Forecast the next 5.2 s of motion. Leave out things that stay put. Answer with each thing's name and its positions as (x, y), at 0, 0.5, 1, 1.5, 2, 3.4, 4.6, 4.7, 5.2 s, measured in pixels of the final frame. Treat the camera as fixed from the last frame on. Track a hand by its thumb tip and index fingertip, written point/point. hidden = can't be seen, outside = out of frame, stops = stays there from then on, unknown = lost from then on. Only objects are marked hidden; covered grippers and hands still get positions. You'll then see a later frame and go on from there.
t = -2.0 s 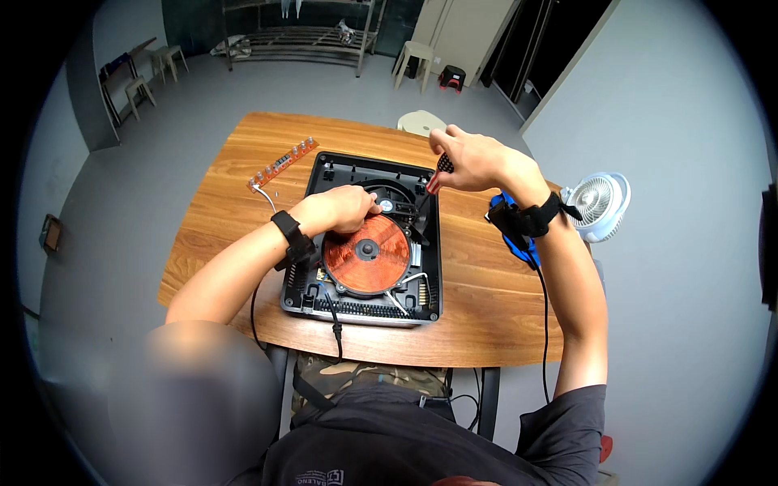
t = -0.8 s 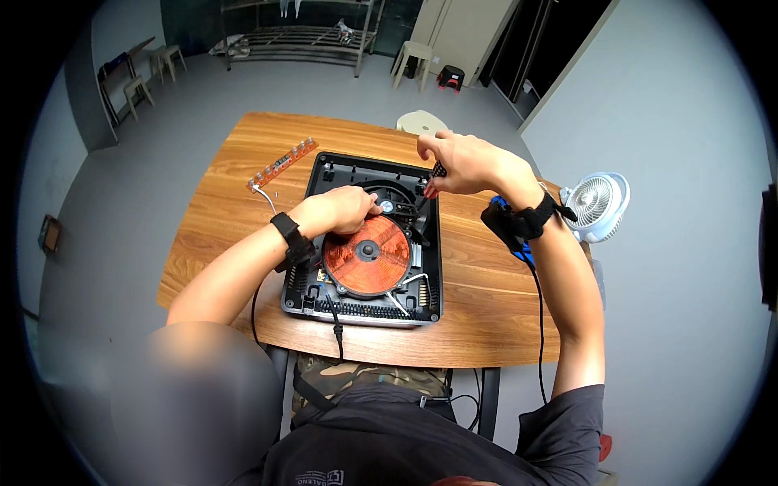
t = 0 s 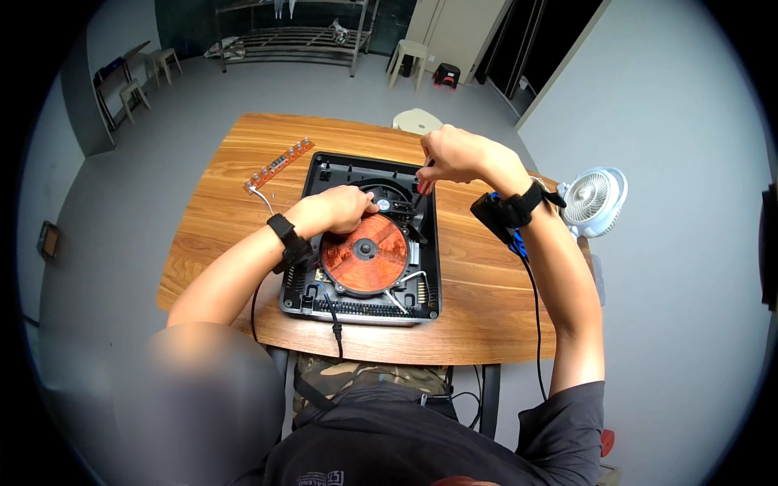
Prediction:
screwdriver with stars-and-stripes handle: (423, 185) (425, 185) (425, 185) (422, 186) (425, 188) (376, 172) stops
left hand: (354, 217)/(373, 209) (352, 215)/(372, 204) (251, 194)/(254, 189) (268, 198)/(270, 192) (271, 193)/(273, 189) (329, 201)/(329, 198) (339, 210)/(344, 195) stops
right hand: (426, 174)/(441, 164) (425, 172)/(444, 166) (426, 172)/(436, 166) (420, 178)/(432, 170) (423, 171)/(437, 173) (387, 167)/(395, 157) stops

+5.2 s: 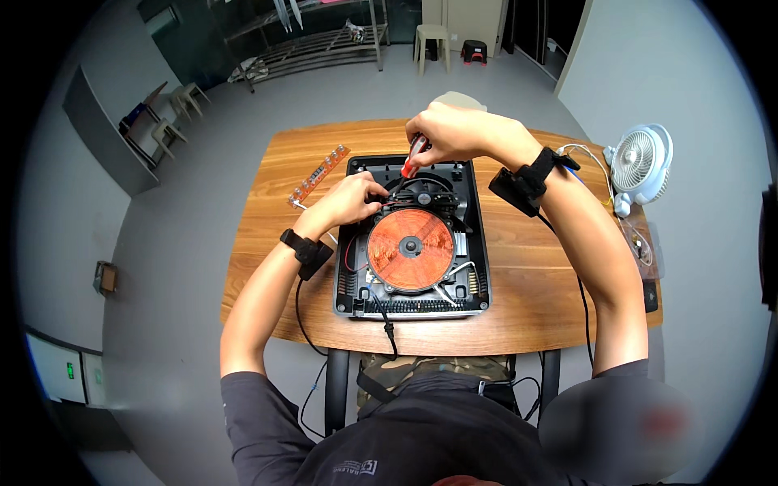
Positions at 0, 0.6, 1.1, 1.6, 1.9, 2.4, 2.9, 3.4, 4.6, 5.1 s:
screwdriver with stars-and-stripes handle: (410, 168) (403, 171) (390, 174) (397, 168) (389, 168) (388, 172) (394, 174) stops
right hand: (415, 163)/(422, 147) (408, 166)/(413, 148) (389, 168)/(413, 152) (382, 155)/(391, 131) (383, 148)/(390, 141) (384, 157)/(380, 135) (393, 173)/(379, 135) (389, 172)/(375, 137) (384, 164)/(393, 143) (372, 163)/(384, 147)

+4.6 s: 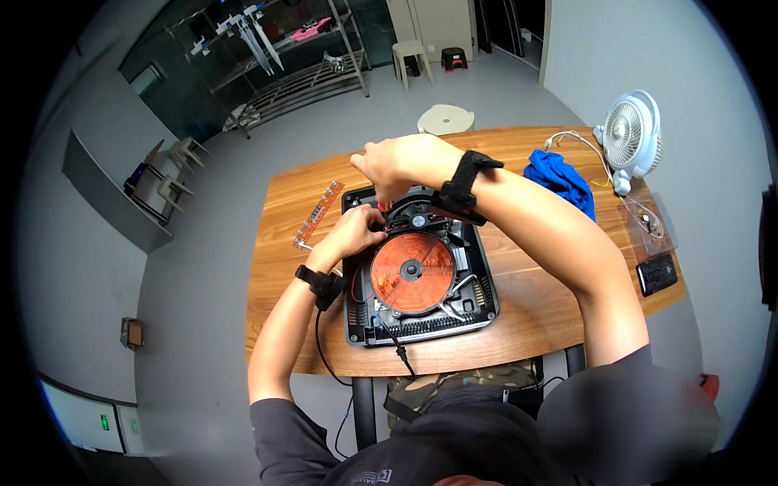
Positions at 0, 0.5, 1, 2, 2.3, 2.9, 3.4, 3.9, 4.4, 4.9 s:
screwdriver with stars-and-stripes handle: (383, 205) (381, 209) (382, 203) (378, 211) (377, 211) (383, 210) (384, 210) (385, 211) (376, 199) (490, 166)
left hand: (384, 238)/(380, 225) (385, 236)/(376, 226) (385, 236)/(379, 224) (384, 236)/(379, 224) (384, 237)/(378, 225) (384, 237)/(380, 226) (383, 235)/(378, 225) (381, 238)/(379, 222) (367, 242)/(370, 223) (369, 249)/(370, 227)
right hand: (372, 196)/(377, 174) (360, 198)/(370, 179) (363, 191)/(367, 173) (370, 200)/(360, 179) (367, 202)/(364, 183) (379, 202)/(384, 185) (382, 200)/(382, 189) (386, 207)/(390, 193) (371, 194)/(377, 176) (491, 161)/(507, 152)

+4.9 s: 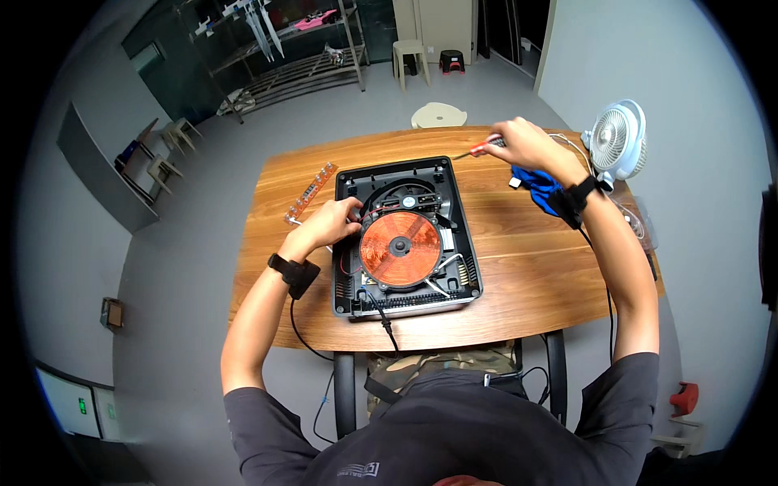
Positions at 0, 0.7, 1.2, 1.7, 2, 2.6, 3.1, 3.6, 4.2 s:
screwdriver with stars-and-stripes handle: (481, 148) (499, 169) (502, 196) (507, 205) (507, 210) stops
long orange control circuit board with white cable: (311, 192) (311, 192) (311, 192) (315, 189) (316, 189) (310, 174) (406, 171) (406, 177) (401, 177)
left hand: (359, 226)/(360, 206) (359, 222)/(359, 208) (307, 203)/(305, 198) (302, 213)/(291, 203) (305, 215)/(295, 206) (296, 208)/(288, 200) (360, 192)/(360, 180) stops
right hand: (482, 149)/(498, 143) (501, 171)/(517, 168) (512, 206)/(526, 199) (510, 219)/(527, 214) (509, 209)/(536, 217) (516, 182)/(532, 187) (462, 174)/(458, 147) (442, 180)/(436, 164) (439, 179)/(432, 166)

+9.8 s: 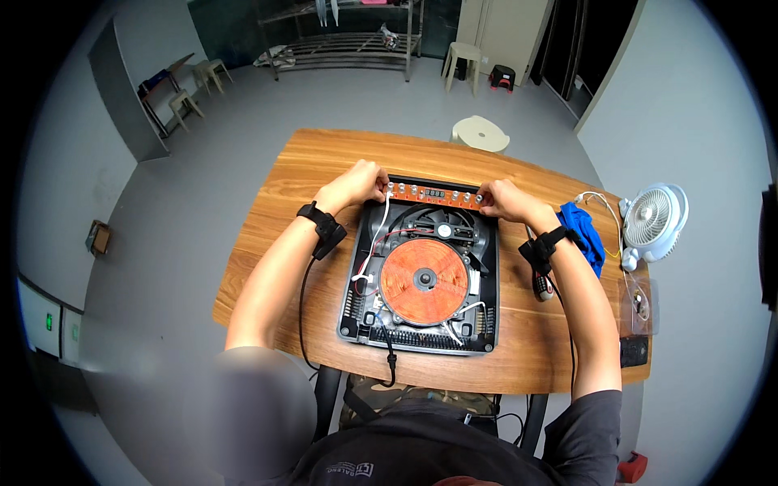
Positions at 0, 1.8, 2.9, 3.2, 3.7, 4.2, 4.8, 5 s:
screwdriver with stars-and-stripes handle: (539, 273) (539, 273) (512, 233) (497, 240) (500, 244) (500, 245) (514, 242) (517, 238)
left hand: (380, 199)/(385, 184) (345, 199)/(344, 195) (415, 211)/(416, 202) (432, 218)/(432, 214) (437, 220)/(435, 218) (442, 223)/(441, 218) (459, 234)/(459, 222) (468, 230)/(476, 208)
right hand: (484, 209)/(481, 197) (537, 247)/(546, 240) (522, 249)/(530, 238) (507, 256)/(515, 242) (509, 257)/(516, 247) (512, 260)/(516, 248) (521, 255)/(525, 241) (527, 252)/(531, 237)

